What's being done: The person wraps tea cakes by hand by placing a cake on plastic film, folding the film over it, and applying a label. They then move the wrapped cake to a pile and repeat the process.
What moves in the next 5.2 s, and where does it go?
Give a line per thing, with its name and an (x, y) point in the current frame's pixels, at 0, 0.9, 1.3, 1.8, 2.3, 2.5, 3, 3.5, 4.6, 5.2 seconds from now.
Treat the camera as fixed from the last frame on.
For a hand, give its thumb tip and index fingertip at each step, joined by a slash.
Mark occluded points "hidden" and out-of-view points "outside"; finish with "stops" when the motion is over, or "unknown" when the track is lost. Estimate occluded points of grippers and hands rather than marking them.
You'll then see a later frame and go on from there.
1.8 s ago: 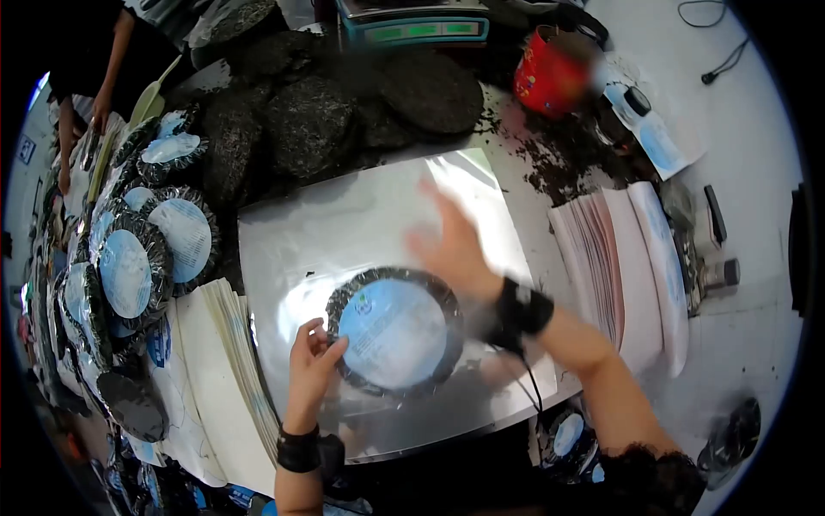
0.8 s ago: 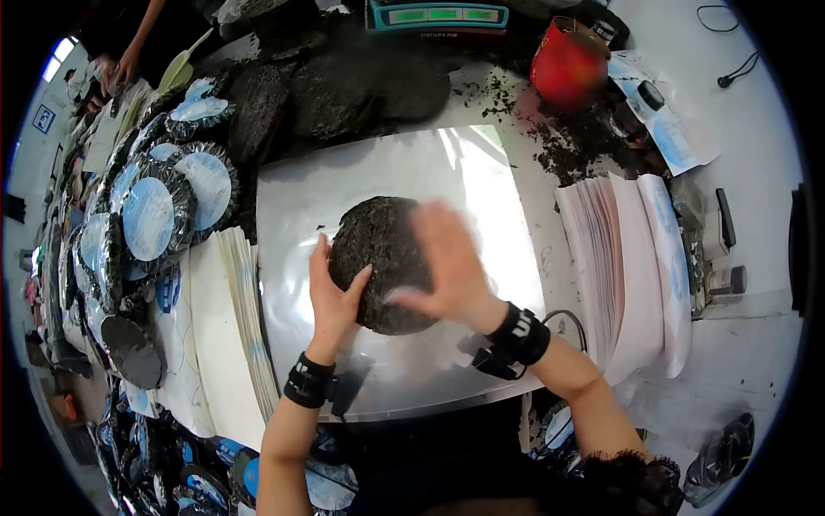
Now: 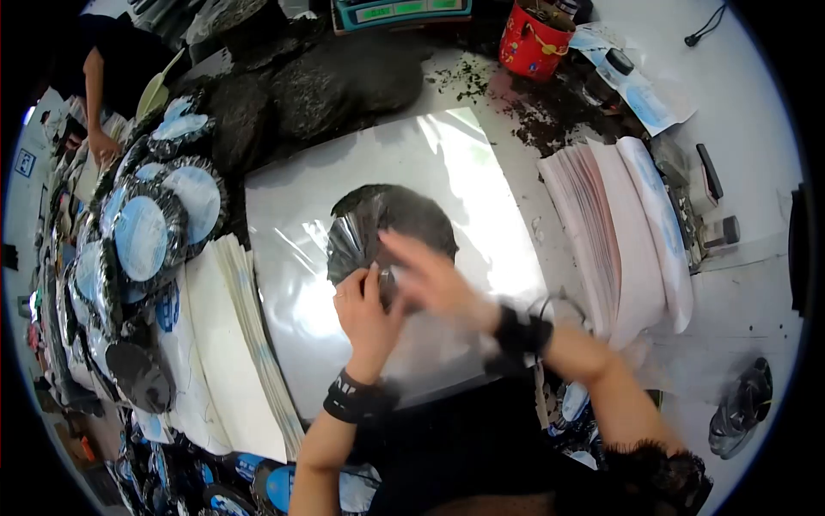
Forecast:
round dark tea cake: (392, 245) (376, 249) (375, 232) (386, 259) (386, 259) (390, 260) (397, 264) stops
round blue label: hidden hidden hidden hidden hidden hidden (668, 212) (672, 230) (384, 265) (383, 263)
clear plastic film sheet: (387, 258) (378, 238) (385, 245) (393, 262) stops
left hand: (396, 292)/(378, 269) (398, 280)/(356, 234) (380, 273)/(351, 216) (399, 271)/(381, 227) (413, 270)/(383, 233) (413, 272)/(385, 235) (413, 269)/(390, 233) (405, 270)/(383, 234) (413, 281)/(405, 249) (330, 279)/(317, 263)
right hand: (398, 286)/(385, 249) (384, 259)/(383, 218) (374, 265)/(383, 227) (391, 261)/(382, 230) (355, 176)/(350, 187) (340, 187)/(346, 209) (660, 227)/(677, 226) (678, 233)/(681, 233) (401, 229)/(382, 205) (361, 294)/(347, 251)

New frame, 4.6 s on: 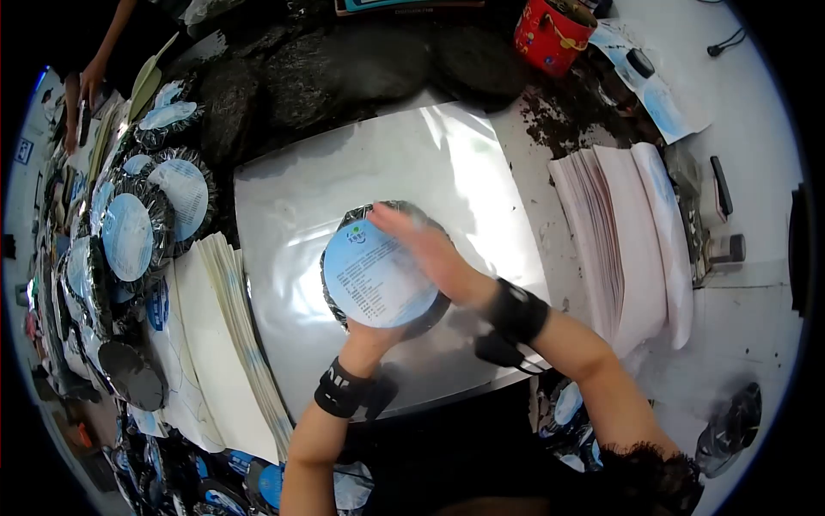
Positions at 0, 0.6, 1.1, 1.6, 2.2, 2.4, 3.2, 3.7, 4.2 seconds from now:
round dark tea cake: (388, 270) (388, 271) (305, 257) (136, 235) stops
round dark tea cake: (478, 66) (478, 66) (480, 57) (404, 216) (380, 255) (386, 263) (378, 266) (382, 265) (381, 254)
round blue label: (379, 272) (378, 266) (297, 265) (131, 238) stops
clear plastic film sheet: (388, 270) (391, 270) (304, 250) hidden hidden hidden hidden hidden hidden
clear plastic film sheet: hidden hidden hidden (391, 265) (391, 265) (391, 265) (385, 278) (383, 261) (381, 248)
small dark tea fragment: hidden hidden hidden (373, 151) (370, 144) (418, 186) hidden hidden hidden
left hand: (410, 290)/(402, 256) (322, 283)/(309, 265) (243, 286)/(247, 288) (318, 216)/(307, 203) (367, 297)/(309, 275) (369, 301)/(309, 276) (319, 418)/(317, 410) (402, 319)/(348, 272) (396, 302)/(365, 257)
right hand: (399, 244)/(379, 210) (354, 304)/(339, 258) (476, 91)/(483, 55) (452, 199)/(477, 165) (379, 161)/(381, 143) (430, 198)/(428, 181) (367, 314)/(353, 250) (378, 291)/(364, 235) (377, 282)/(391, 226)

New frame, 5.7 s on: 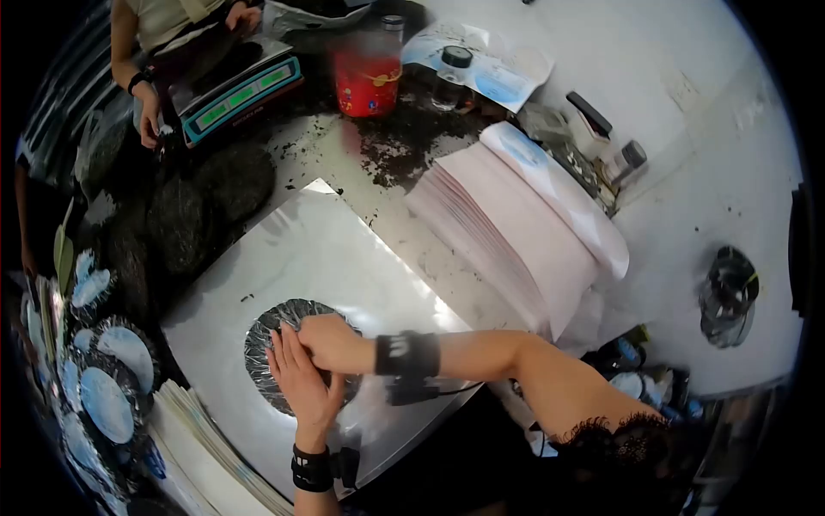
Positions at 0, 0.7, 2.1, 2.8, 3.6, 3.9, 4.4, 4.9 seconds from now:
round dark tea cake: (302, 357) (305, 356) (175, 398) (128, 403) stops
round dark tea cake: (129, 258) (129, 258) (131, 277) (287, 362) (296, 363) (293, 358) (288, 362) (282, 362)
round blue label: hidden (523, 169) (168, 404) (124, 407) stops
clear plastic film sheet: (302, 357) (305, 357) (165, 399) hidden hidden hidden hidden hidden
clear plastic film sheet: hidden hidden hidden (293, 364) (300, 370) (304, 357) (289, 342) (274, 340)
left hand: (334, 360)/(293, 326) (324, 355)/(291, 327) (153, 457)/(142, 453) (273, 372)/(233, 364) (318, 449)/(264, 430) (296, 382)/(286, 366) (316, 386)/(283, 367) (311, 366)/(262, 344)
right hand: (305, 355)/(311, 347) (526, 189)/(524, 188) (138, 275)/(153, 244) (307, 353)/(300, 301) (303, 399)/(276, 343) (397, 474)/(366, 429) (307, 369)/(284, 323) (291, 369)/(300, 353)

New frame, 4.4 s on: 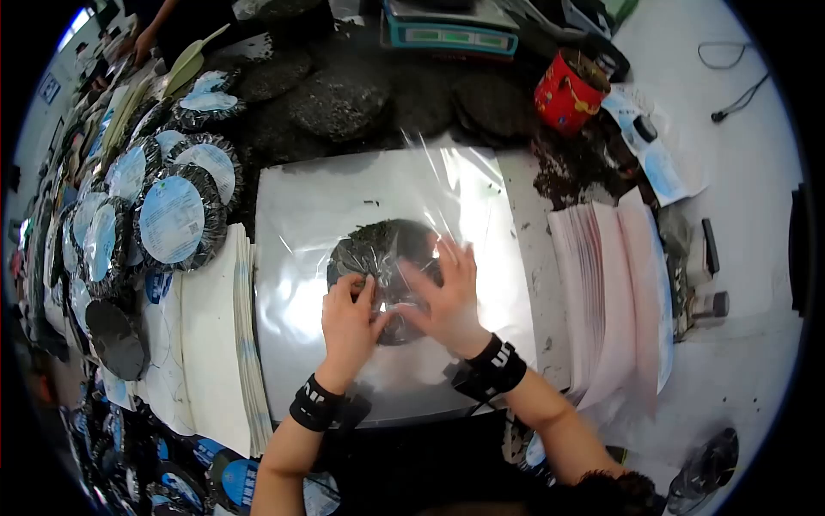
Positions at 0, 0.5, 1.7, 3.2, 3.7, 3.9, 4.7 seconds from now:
round dark tea cake: (391, 281) (387, 279) (384, 275) (383, 279) (381, 279) (379, 282) (195, 208)
round blue label: hidden hidden hidden (732, 373) (380, 275) (379, 273) (186, 212)
clear plastic film sheet: (400, 264) (385, 255) (385, 273) (394, 281) (383, 275) (381, 278) (197, 201)
left hand: (386, 317)/(370, 282) (399, 297)/(371, 250) (398, 292)/(390, 247) (402, 289)/(398, 247) (409, 298)/(405, 270) (404, 293)/(399, 264) (150, 249)/(146, 240)
right hand: (400, 297)/(419, 246) (383, 288)/(398, 280) (381, 296)/(388, 253) (747, 385)/(744, 373) (407, 318)/(404, 261) (406, 236)/(389, 213) (354, 130)/(333, 106)

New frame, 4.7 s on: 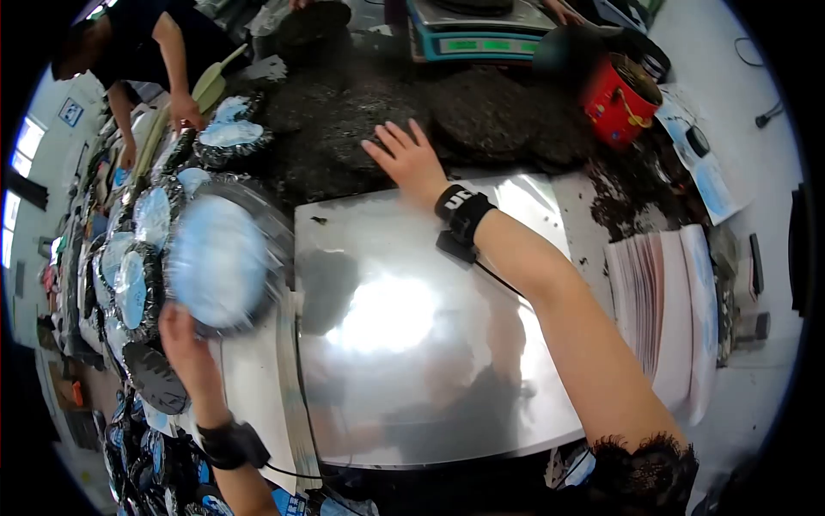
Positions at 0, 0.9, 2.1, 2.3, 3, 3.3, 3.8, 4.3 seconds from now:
round dark tea cake: (227, 255) (211, 266) stops
round dark tea cake: (374, 132) (449, 340) (426, 329) (421, 336) (433, 328) (433, 339) (450, 344) (468, 345)
round blue label: (218, 261) (203, 269) stops
clear plastic film sheet: hidden (442, 340) (431, 328) (428, 328) (433, 321) (432, 335) (444, 340) (457, 340)
left hand: (182, 311)/(177, 296) (345, 409)/(338, 399) (460, 383)/(421, 328) (451, 375)/(416, 320) (456, 356)/(435, 303) (437, 339)/(400, 291) (465, 351)/(450, 301) (466, 343)/(461, 303)
right hand: (394, 163)/(368, 139) (437, 382)/(440, 308) (462, 355)/(483, 305) (451, 370)/(461, 320) (440, 356)/(439, 290) (432, 348)/(430, 303) (455, 335)/(453, 327) (706, 321)/(712, 325)

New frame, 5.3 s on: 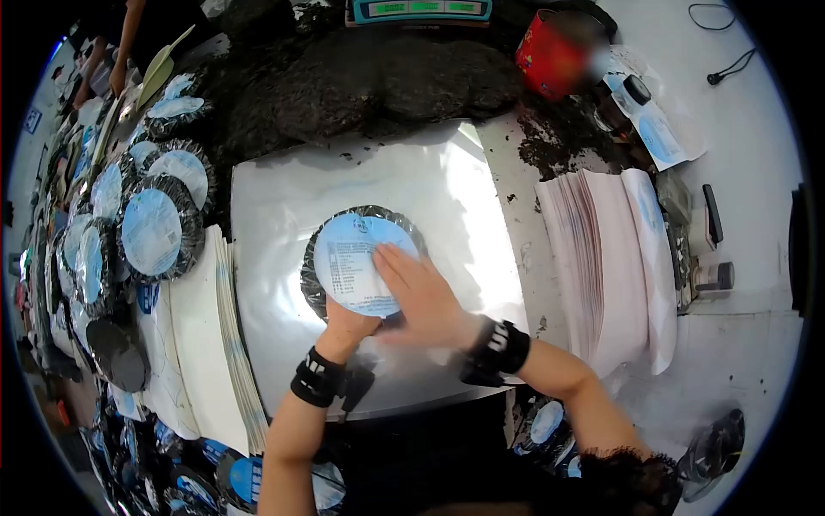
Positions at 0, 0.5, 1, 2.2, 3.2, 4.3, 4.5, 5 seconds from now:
round dark tea cake: (365, 267) (364, 267) (228, 233) (158, 229) stops
round dark tea cake: (322, 93) (322, 93) (310, 98) (354, 279) (341, 270) (397, 283) (400, 275) (400, 286)
round blue label: (365, 264) (359, 266) (218, 230) (151, 232) stops
clear plastic film sheet: (365, 267) (363, 267) (226, 231) hidden hidden hidden hidden hidden
clear plastic film sheet: hidden hidden hidden (366, 285) (353, 241) (380, 279) stops
left hand: (391, 289)/(381, 261) (297, 273)/(271, 244) (170, 267)/(163, 259) (297, 407)/(297, 398) (377, 307)/(341, 246) (401, 297)/(380, 240) stops
right hand: (377, 322)/(382, 256) (326, 306)/(313, 255) (342, 134)/(309, 105) (346, 329)/(335, 263) (354, 284)/(368, 230) (381, 281)/(382, 275) (571, 215)/(583, 218) (665, 196)/(667, 204)

